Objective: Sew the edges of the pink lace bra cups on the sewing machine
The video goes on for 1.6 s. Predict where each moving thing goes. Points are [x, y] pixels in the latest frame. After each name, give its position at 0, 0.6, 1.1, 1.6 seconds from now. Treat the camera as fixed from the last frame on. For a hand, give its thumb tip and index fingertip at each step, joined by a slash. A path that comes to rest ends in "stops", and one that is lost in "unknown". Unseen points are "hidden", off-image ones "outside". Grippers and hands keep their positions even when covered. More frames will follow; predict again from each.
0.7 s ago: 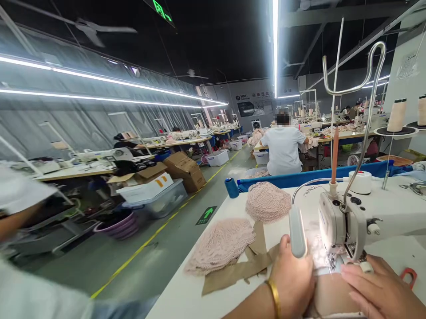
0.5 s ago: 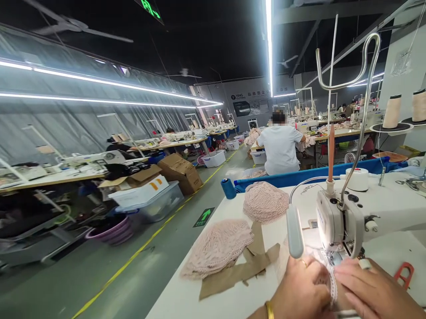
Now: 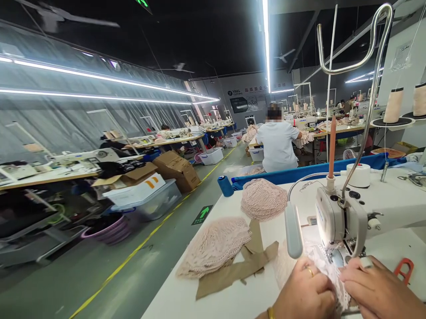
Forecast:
pink lace bra cup: [332, 280] [333, 277] [333, 276] [329, 271]
left hand: [338, 300]/[328, 301] [335, 292]/[332, 291] [332, 289]/[331, 291] [325, 270]/[327, 276]
right hand: [368, 296]/[349, 298] [363, 285]/[339, 277] [360, 286]/[337, 282] [352, 274]/[333, 258]

